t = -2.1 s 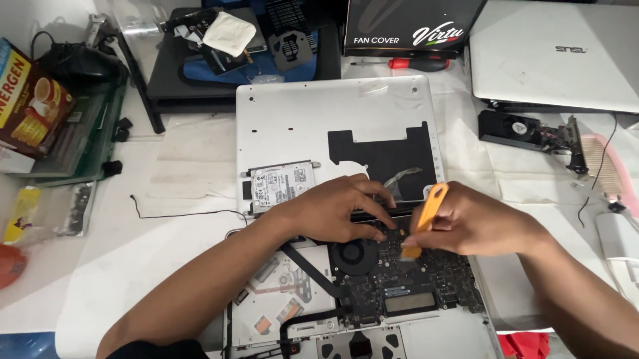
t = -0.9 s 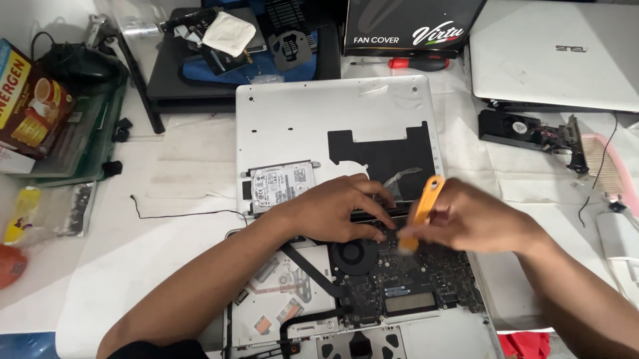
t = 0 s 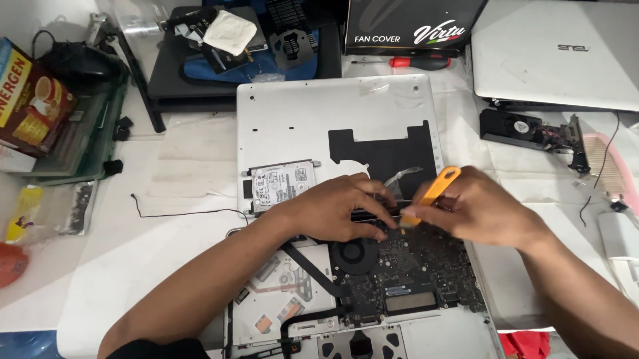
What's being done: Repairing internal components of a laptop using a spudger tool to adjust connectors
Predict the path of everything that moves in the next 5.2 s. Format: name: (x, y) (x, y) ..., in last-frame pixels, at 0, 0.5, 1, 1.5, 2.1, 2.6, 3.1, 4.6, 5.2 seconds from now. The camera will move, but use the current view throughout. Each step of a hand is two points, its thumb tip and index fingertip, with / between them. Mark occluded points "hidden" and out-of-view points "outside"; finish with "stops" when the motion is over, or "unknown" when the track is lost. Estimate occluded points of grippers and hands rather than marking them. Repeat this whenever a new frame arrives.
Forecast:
small orange-handled brush: (430, 196) (424, 213) (427, 219) (432, 198) (429, 209) (433, 193) (427, 200) (431, 194) (431, 196)
right hand: (408, 226)/(405, 232) (408, 239)/(408, 245) (411, 239)/(409, 247) (409, 223)/(407, 227) (413, 234)/(410, 239) (410, 219)/(408, 224) (408, 227)/(407, 233) (408, 220)/(407, 227) (409, 223)/(407, 228)

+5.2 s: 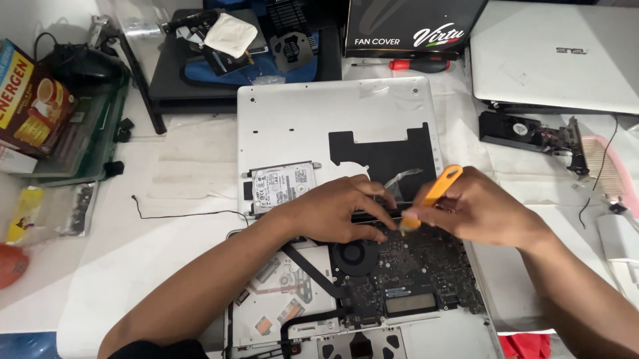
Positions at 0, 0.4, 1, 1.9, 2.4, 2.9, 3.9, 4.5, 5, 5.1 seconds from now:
small orange-handled brush: (431, 197) (427, 213) (420, 198) (425, 198) (425, 193) (419, 200) (427, 196) (427, 203) (428, 191) (423, 215)
left hand: (381, 241)/(396, 231) (381, 241)/(395, 232) (379, 223)/(391, 225) (372, 214)/(395, 211) stops
right hand: (410, 224)/(407, 229) (412, 233)/(410, 241) (398, 221)/(396, 228) (397, 218)/(395, 221) (398, 214)/(395, 219) (400, 216)/(395, 221) (403, 217)/(398, 222) (403, 222)/(400, 229) (401, 215)/(397, 225) (401, 229)/(399, 241)

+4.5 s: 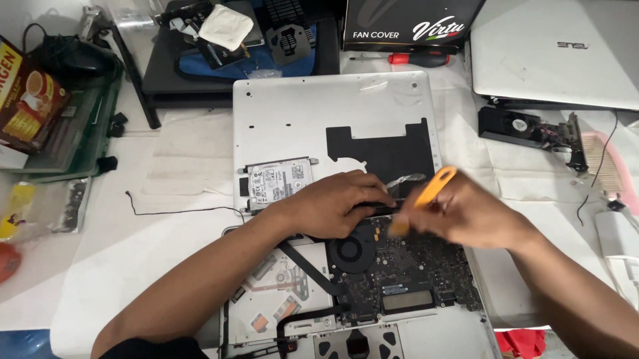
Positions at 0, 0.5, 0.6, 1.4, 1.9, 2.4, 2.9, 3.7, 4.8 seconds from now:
small orange-handled brush: (424, 199) (425, 188) (420, 212) (422, 197) (421, 198) (416, 212) (426, 202) (425, 193) (424, 197)

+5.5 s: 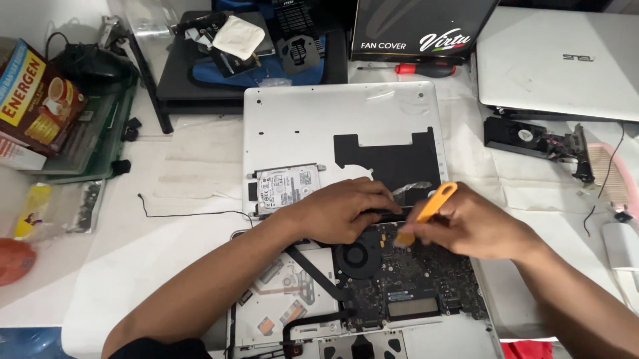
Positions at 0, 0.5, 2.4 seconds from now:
left hand: (378, 219)/(396, 214) (377, 218)/(397, 215) outside
right hand: (405, 229)/(404, 237) (410, 233)/(407, 242) (406, 224)/(400, 223)

